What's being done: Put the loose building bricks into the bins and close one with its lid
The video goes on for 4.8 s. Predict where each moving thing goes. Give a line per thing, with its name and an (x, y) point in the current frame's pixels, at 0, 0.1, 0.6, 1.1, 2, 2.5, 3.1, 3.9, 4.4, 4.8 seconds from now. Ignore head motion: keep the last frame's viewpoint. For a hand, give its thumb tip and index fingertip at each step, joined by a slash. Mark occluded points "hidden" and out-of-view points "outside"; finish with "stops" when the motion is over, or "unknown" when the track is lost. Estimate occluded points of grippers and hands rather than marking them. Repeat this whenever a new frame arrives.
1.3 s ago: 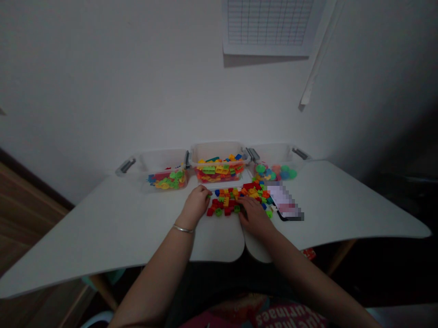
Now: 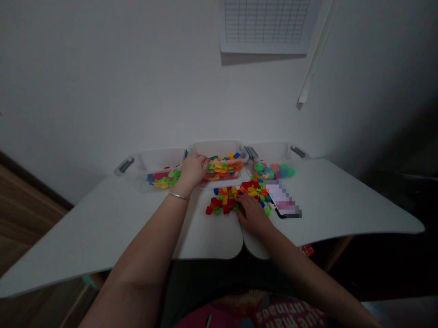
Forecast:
red brick: (209, 210) (209, 210) (209, 210) (208, 208) (205, 186) (204, 154) hidden hidden hidden hidden
left hand: (208, 160)/(208, 162) (210, 163)/(209, 163) (204, 168)/(205, 161) (209, 214)/(209, 205) (208, 189)/(211, 183) (207, 157)/(208, 153) (216, 162)/(213, 166) (212, 188)/(216, 186) (212, 202)/(216, 202) (212, 202)/(216, 204)

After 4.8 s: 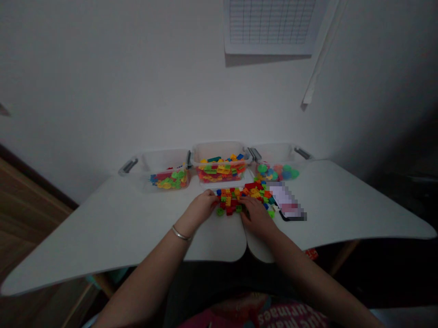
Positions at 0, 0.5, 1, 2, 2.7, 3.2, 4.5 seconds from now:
red brick: (216, 203) (214, 202) (203, 172) hidden hidden hidden hidden
left hand: (216, 203)/(219, 205) (213, 203)/(219, 203) (211, 173)/(210, 167) (210, 169)/(208, 162) (212, 177)/(212, 164) (230, 209)/(234, 194) (229, 212)/(231, 198)
right hand: (244, 213)/(237, 202) (244, 213)/(238, 202) (244, 213)/(239, 202) (245, 212)/(238, 202) (245, 212)/(238, 202) (242, 211)/(237, 202) (248, 165)/(245, 159)

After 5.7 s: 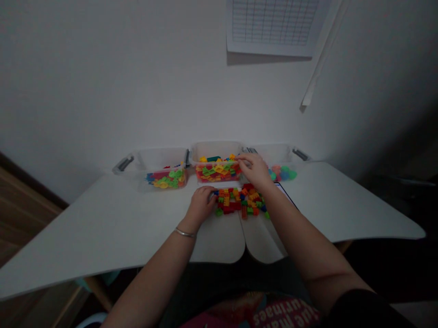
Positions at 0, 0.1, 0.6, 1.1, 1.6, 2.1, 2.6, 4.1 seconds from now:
yellow brick: hidden hidden hidden (236, 194) (246, 161) (233, 157) (232, 158) hidden
left hand: (214, 196)/(216, 191) (213, 196)/(216, 191) (210, 194)/(213, 191) (211, 197)/(215, 194) (208, 194)/(212, 191) (203, 190)/(207, 189) (207, 192)/(211, 191) (213, 203)/(213, 198)
right hand: (239, 161)/(233, 161) (238, 166)/(233, 165) (237, 192)/(234, 187) (236, 194)/(234, 190) (245, 165)/(245, 157) (235, 156)/(231, 156) (230, 160)/(231, 162) (221, 200)/(219, 194)

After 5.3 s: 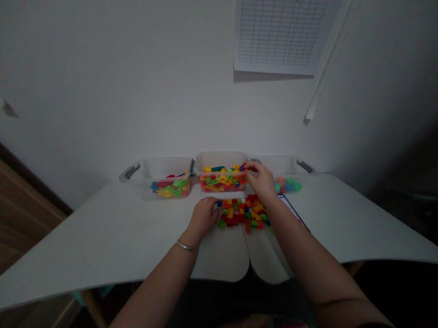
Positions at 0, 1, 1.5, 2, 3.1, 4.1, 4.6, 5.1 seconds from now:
blue brick: (220, 203) (220, 205) (219, 207) (221, 205) (243, 166) hidden hidden hidden
green square brick: (222, 225) (222, 225) (222, 225) (222, 225) (222, 225) (221, 223) (219, 218) (217, 209)
left hand: (216, 210)/(220, 202) (215, 210)/(221, 205) (217, 212)/(220, 207) (219, 207)/(217, 199) (219, 210)/(225, 204) (229, 228)/(226, 208) (224, 220)/(221, 214) (217, 212)/(217, 204)
right hand: (247, 171)/(242, 169) (234, 180)/(231, 168) (225, 202)/(220, 197) (226, 211)/(219, 201) (244, 171)/(241, 167) (236, 174)/(236, 167) (231, 193)/(228, 181) (221, 210)/(219, 208)

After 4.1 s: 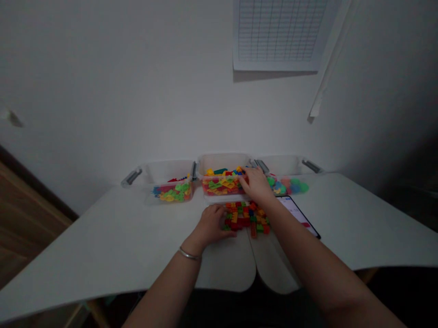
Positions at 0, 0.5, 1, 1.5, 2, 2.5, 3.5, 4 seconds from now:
green square brick: (225, 228) (223, 223) (221, 214) (223, 211) (246, 174) hidden hidden hidden
left hand: (234, 234)/(229, 212) (228, 226)/(225, 219) (221, 217)/(220, 209) (223, 218)/(221, 209) (229, 223)/(233, 210) (232, 227)/(235, 215) (230, 221)/(233, 215) (229, 221)/(232, 213)
right hand: (240, 177)/(239, 169) (234, 197)/(231, 185) (224, 216)/(223, 213) (225, 215)/(223, 212) (247, 176)/(246, 172) (246, 174)/(242, 172) (251, 193)/(249, 187) (260, 207)/(263, 202)

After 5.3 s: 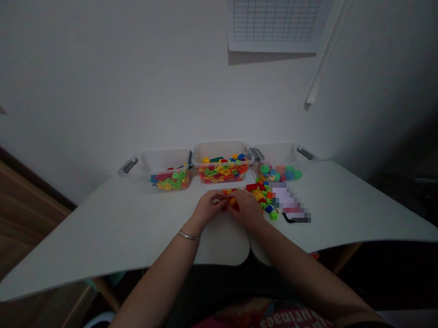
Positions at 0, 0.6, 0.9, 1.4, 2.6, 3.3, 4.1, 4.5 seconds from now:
small orange piece: (220, 200) (191, 175) (174, 165) hidden hidden hidden hidden hidden
dark red brick: hidden (221, 206) (221, 206) (221, 206) (221, 206) (225, 205) (245, 159) hidden
left hand: (226, 201)/(226, 200) (194, 177)/(191, 174) (176, 164)/(176, 161) (183, 168)/(181, 172) (219, 203)/(225, 197) (215, 202)/(219, 197) (217, 202)/(219, 197) (219, 204)/(220, 202)
right hand: (230, 203)/(227, 199) (228, 209)/(227, 201) (228, 209)/(227, 201) (227, 209)/(227, 202) (226, 210)/(227, 203) (225, 209)/(224, 210) (245, 159)/(242, 159) (233, 163)/(232, 162)

